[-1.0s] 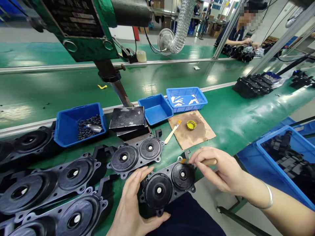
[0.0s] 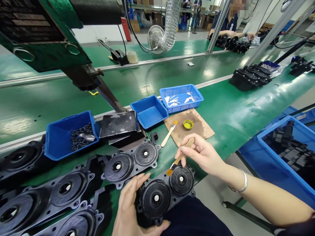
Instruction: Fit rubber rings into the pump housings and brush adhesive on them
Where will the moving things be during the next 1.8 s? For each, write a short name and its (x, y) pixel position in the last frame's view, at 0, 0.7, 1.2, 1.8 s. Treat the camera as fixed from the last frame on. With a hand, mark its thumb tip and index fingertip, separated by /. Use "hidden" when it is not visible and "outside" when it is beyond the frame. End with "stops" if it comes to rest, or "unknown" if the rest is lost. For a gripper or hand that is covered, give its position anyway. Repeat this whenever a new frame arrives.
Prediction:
wooden-handled adhesive brush: (180, 156) (186, 152) (204, 153) (214, 163)
right hand: (183, 147)/(184, 146) (190, 146)/(191, 146) (210, 152)/(209, 152) (220, 167)/(220, 167)

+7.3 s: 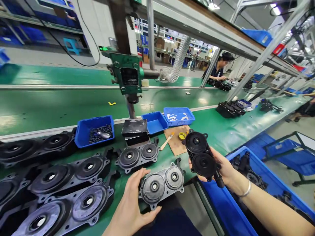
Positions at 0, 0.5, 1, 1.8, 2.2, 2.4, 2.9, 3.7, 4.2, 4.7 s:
black twin-chamber pump housing: (163, 183) (163, 184) (161, 193) (160, 191) (160, 192) (159, 194) (151, 193) (143, 194) (157, 194) (165, 185)
black ribbed pump cover with spout: (202, 156) (187, 151) (162, 186) (160, 184) (160, 185) (158, 187) (154, 189) (145, 188) (159, 186) (167, 180)
left hand: (153, 199)/(142, 170) (154, 204)/(139, 171) (159, 215)/(138, 171) (157, 212)/(147, 178) (158, 209)/(149, 179) (157, 208)/(147, 180) (156, 210)/(150, 182) (148, 201)/(138, 180) (153, 206)/(146, 181) (160, 193)/(166, 161)
right hand: (207, 147)/(191, 158) (193, 148)/(179, 152) (170, 194)/(156, 179) (170, 193)/(155, 181) (169, 194)/(153, 179) (167, 194)/(149, 175) (152, 205)/(144, 170) (144, 201)/(141, 173) (175, 177)/(171, 151) (192, 188)/(189, 182)

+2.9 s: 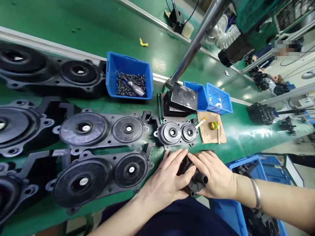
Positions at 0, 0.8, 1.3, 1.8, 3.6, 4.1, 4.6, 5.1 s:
black twin-chamber pump housing: (191, 178) (185, 177) (201, 184) (195, 171) (249, 129) (252, 113) (256, 113) hidden
black ribbed pump cover with spout: (194, 175) (186, 172) (203, 176) (198, 166) (254, 127) (256, 111) (260, 110) hidden
left hand: (186, 189)/(194, 170) (185, 183)/(189, 166) (191, 190)/(200, 172) (189, 175)/(203, 149) unknown
right hand: (190, 189)/(188, 154) (181, 181)/(181, 154) (231, 180)/(237, 153) (213, 179)/(212, 174) (248, 126)/(252, 124) (248, 109)/(254, 108) (253, 108)/(260, 106) (231, 116)/(230, 110)

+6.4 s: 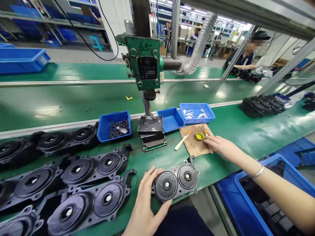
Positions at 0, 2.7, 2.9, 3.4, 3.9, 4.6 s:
wooden-handled adhesive brush: (209, 141) (222, 132) (212, 143) (195, 156) (203, 159) (208, 201)
right hand: (214, 143)/(204, 141) (222, 131)/(225, 130) (214, 140)/(215, 139) (195, 158)/(195, 157) (201, 161)/(200, 160) (211, 208)/(200, 203)

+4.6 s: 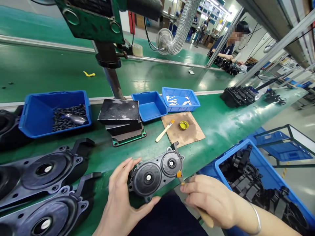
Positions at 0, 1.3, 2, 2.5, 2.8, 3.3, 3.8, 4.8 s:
wooden-handled adhesive brush: (193, 199) (173, 157) (173, 145) (175, 150) (163, 172) (168, 197) (142, 216) (169, 202)
right hand: (197, 209)/(185, 204) (169, 162)/(170, 157) (171, 148)/(173, 144) (174, 157)/(175, 156) (172, 189)/(166, 192) (173, 221)/(165, 213) outside (181, 218)/(173, 226)

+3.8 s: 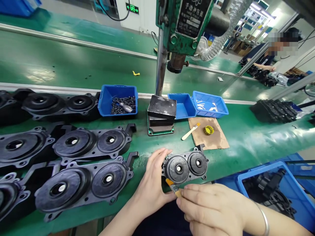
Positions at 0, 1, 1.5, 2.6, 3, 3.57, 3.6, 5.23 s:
wooden-handled adhesive brush: (179, 195) (199, 194) (180, 185) (184, 147) (195, 145) (204, 151) (205, 149) (222, 137)
right hand: (193, 229)/(180, 212) (211, 211)/(202, 216) (195, 212)/(182, 208) (183, 147)/(187, 144) (193, 143)/(199, 144) (202, 148)/(208, 150) (202, 148)/(209, 150) (251, 152)/(248, 144)

